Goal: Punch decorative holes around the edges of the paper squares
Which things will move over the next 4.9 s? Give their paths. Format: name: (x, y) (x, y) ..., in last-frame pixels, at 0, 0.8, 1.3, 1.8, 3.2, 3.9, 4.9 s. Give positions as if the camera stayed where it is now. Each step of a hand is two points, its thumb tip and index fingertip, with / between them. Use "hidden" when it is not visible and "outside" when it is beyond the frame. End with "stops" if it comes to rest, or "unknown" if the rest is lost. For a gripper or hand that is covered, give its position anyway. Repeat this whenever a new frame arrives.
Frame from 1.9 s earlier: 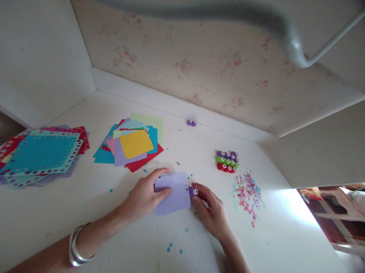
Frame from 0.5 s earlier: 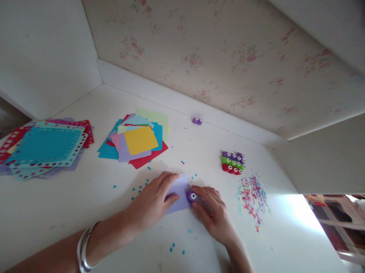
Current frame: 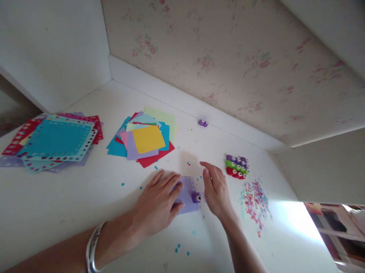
purple craft punch: (196, 198) hidden hidden (196, 197) (203, 193) (203, 195) (200, 195)
left hand: (183, 203)/(186, 187) (183, 202)/(185, 187) (183, 200)/(187, 184) (182, 201)/(185, 185) (175, 195)/(181, 173) (180, 185)/(180, 177) (179, 185)/(181, 178)
right hand: (206, 170)/(199, 164) (193, 170)/(187, 164) (193, 170)/(189, 160) (198, 167)/(193, 159) (208, 197)/(206, 190) (209, 201)/(205, 193) (206, 201)/(202, 193)

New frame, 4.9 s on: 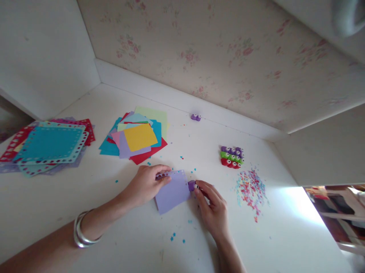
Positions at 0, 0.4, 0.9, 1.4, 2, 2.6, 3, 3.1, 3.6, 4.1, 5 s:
purple craft punch: (192, 186) (190, 187) (187, 189) (186, 189) (183, 187) (182, 185) (181, 184) (182, 184) (185, 185) (199, 186) (214, 177)
left hand: (170, 177)/(173, 171) (170, 177)/(173, 171) (172, 180)/(173, 171) (177, 200)/(178, 183) (178, 199)/(177, 183) unknown
right hand: (198, 191)/(194, 184) (195, 193)/(191, 186) (191, 194)/(189, 187) (212, 187)/(219, 213) (192, 174)/(206, 192) (187, 173)/(201, 190) (185, 177)/(199, 192) (185, 178)/(199, 193) (200, 174)/(208, 194) (205, 188)/(200, 186) (217, 179)/(213, 179)

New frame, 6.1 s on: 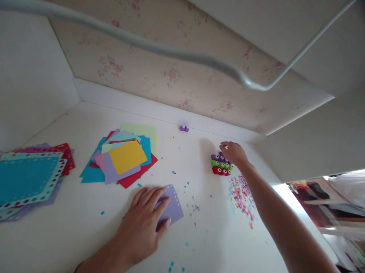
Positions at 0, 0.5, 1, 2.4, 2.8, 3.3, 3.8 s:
lilac paper square: (167, 205) (167, 206) (162, 198) (169, 197) stops
purple craft punch: (186, 129) (186, 129) (187, 132) (189, 202) stops
left hand: (165, 217)/(172, 201) (164, 217)/(168, 196) (157, 208)/(164, 184) (168, 200)/(166, 194) stops
right hand: (220, 147)/(218, 145) (188, 135)/(184, 129) (189, 133)/(187, 130) (189, 206)/(189, 202) stops

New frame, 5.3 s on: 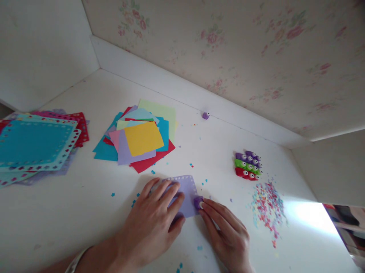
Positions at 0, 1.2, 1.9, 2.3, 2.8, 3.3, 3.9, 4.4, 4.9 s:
purple craft punch: (198, 202) (199, 205) (203, 207) (206, 212) (222, 215) (275, 187) (258, 152) hidden hidden
purple craft punch: (205, 115) (205, 115) (205, 115) (205, 115) (205, 115) (205, 115) (205, 115) (205, 115) (209, 135)
left hand: (184, 214)/(187, 197) (185, 215)/(186, 197) (186, 215)/(191, 203) (185, 218)/(191, 207) (184, 220)/(190, 209) (183, 218)/(190, 207) (183, 217)/(190, 206) (179, 213)/(190, 202) (180, 211)/(190, 200)
right hand: (206, 214)/(200, 207) (211, 225)/(204, 215) (206, 210)/(200, 209) (203, 215)/(202, 211) (220, 215)/(218, 205) (270, 186)/(267, 179) (255, 152)/(247, 150) (214, 123)/(210, 113) (209, 135)/(208, 130)

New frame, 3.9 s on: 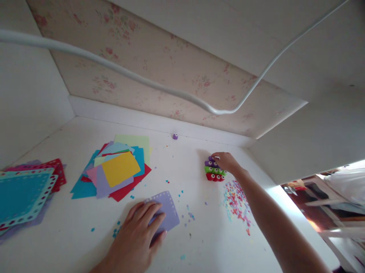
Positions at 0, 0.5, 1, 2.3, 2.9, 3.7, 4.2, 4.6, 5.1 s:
purple craft punch: (175, 136) (175, 136) (180, 152) (185, 203) (181, 209) (181, 210) (178, 213) stops
left hand: (162, 229)/(167, 217) (159, 228)/(167, 214) (159, 224)/(166, 212) (153, 215)/(157, 193) (158, 216)/(160, 198) (159, 216)/(161, 198) (160, 217)/(163, 202) (164, 226)/(168, 210) (165, 231)/(167, 211)
right hand: (216, 158)/(211, 157) (181, 142)/(177, 135) (178, 153)/(177, 148) (191, 208)/(185, 203) (187, 211)/(183, 208) (187, 213)/(183, 210) (185, 217)/(179, 214) (187, 224)/(178, 217) (187, 230)/(175, 221)

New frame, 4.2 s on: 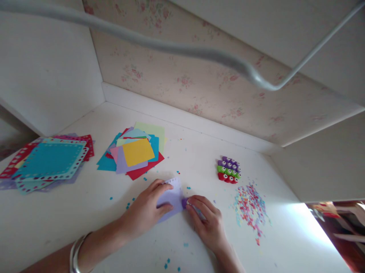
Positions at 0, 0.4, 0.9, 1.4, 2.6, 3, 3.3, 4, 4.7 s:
purple craft punch: (185, 203) (184, 203) (183, 202) (183, 201) (185, 201) (193, 199) (206, 201) (229, 160) (222, 157)
left hand: (168, 202)/(173, 189) (171, 211)/(176, 197) (172, 216)/(175, 198) (172, 213)/(176, 200) (173, 215)/(176, 203) stops
right hand: (192, 207)/(187, 204) (193, 215)/(186, 206) (193, 220)/(183, 208) (194, 219)/(184, 210) (189, 209)/(184, 205) (198, 204)/(193, 201) (211, 207)/(207, 200) (233, 161)/(232, 158) (225, 153)/(221, 148)

